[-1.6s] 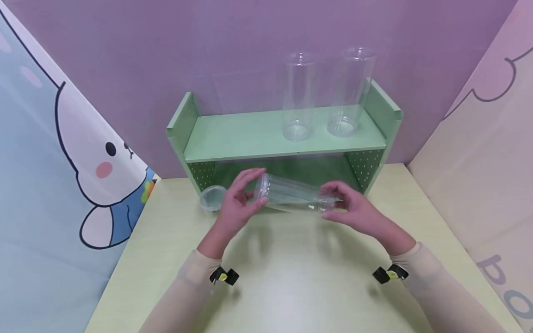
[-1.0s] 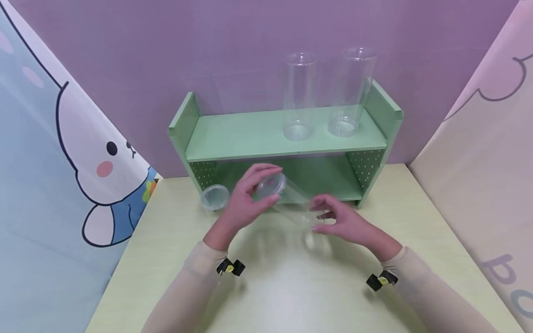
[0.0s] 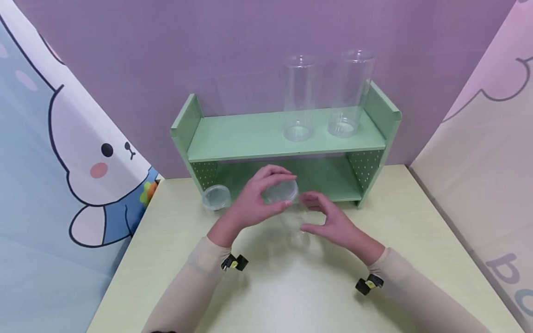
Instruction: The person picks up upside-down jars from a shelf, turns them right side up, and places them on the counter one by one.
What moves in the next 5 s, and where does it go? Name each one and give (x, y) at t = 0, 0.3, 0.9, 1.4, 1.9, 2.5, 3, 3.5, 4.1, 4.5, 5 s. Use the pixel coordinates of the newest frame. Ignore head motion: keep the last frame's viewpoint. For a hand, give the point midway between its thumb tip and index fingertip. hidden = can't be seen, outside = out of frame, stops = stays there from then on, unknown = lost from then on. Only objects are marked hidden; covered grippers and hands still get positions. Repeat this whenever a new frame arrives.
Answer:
clear plastic jar with lid: (289, 214) (290, 214) (288, 215) (286, 214) (286, 212) (286, 213) (286, 213) (281, 210) (252, 208) (247, 210) (248, 211)
left hand: (291, 191) (294, 193) (293, 195) (283, 191) (216, 164) (179, 159) (180, 146) stops
right hand: (300, 211) (293, 209) (289, 212) (287, 212) (288, 213) (287, 213) (287, 214) (282, 211) (253, 210) (247, 212) (249, 216)

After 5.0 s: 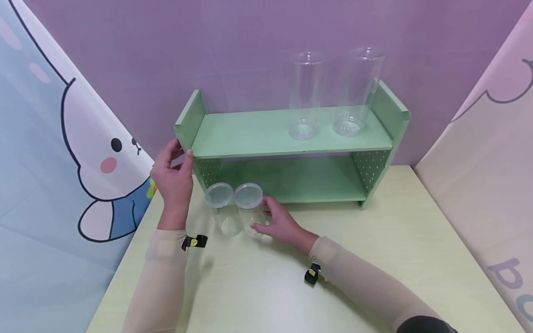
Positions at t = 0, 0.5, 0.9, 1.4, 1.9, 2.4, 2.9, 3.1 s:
right hand: (252, 215) (252, 214) (252, 214) (263, 211) (287, 195) (309, 157) (314, 112) (311, 106)

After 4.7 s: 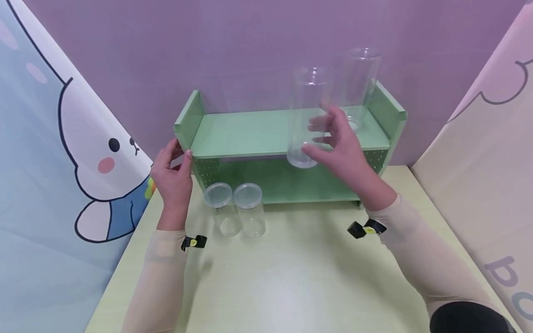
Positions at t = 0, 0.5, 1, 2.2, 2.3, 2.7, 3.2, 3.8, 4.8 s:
clear plastic jar with lid: (308, 117) (306, 154) (302, 184) (297, 198) (295, 200) (288, 206) (286, 209) (291, 207) (298, 198)
left hand: (183, 143) (183, 143) (183, 143) (226, 163) (238, 167) (278, 186) (287, 189) (279, 193) (262, 199)
right hand: (309, 124) (308, 162) (304, 193) (299, 207) (298, 208) (290, 213) (287, 217) (302, 215) (324, 196)

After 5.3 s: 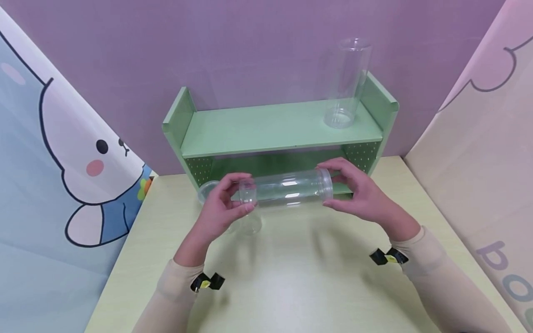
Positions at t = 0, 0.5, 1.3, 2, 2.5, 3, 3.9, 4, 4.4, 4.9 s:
clear plastic jar with lid: (286, 189) (293, 186) (307, 199) (305, 208) (304, 211) (304, 215) stops
left hand: (250, 192) (259, 198) (287, 219) (298, 224) (299, 223) (287, 215) (195, 166) (187, 163) (176, 159) (180, 154)
right hand: (320, 187) (328, 178) (319, 175) (304, 192) (301, 193) (300, 195) stops

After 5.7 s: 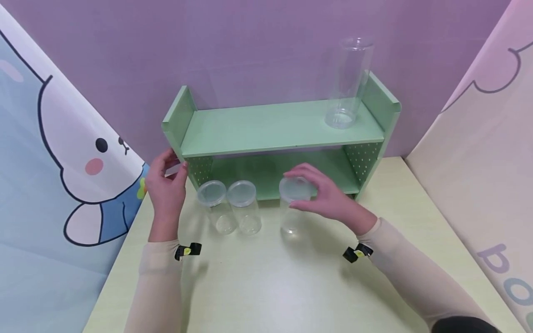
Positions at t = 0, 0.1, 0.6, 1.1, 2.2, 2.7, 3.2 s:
clear plastic jar with lid: (293, 207) (290, 205) (279, 201) (277, 203) (276, 207) stops
right hand: (285, 192) (282, 190) (269, 186) (267, 190) (267, 196) (271, 193) (321, 147)

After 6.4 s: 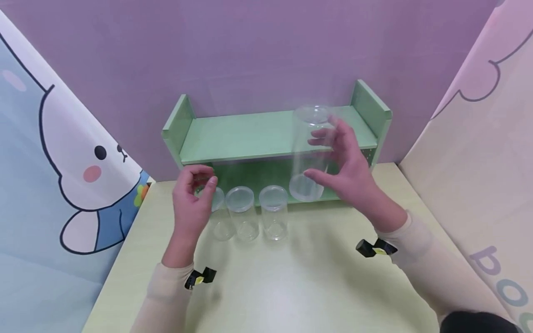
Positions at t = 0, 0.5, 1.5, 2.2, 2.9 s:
clear plastic jar with lid: (311, 154) (298, 171) (283, 176) (282, 178) (294, 177)
left hand: (210, 174) (237, 185) (277, 206) (281, 206) (271, 203)
right hand: (314, 146) (302, 164) (288, 169) (288, 171) (299, 171)

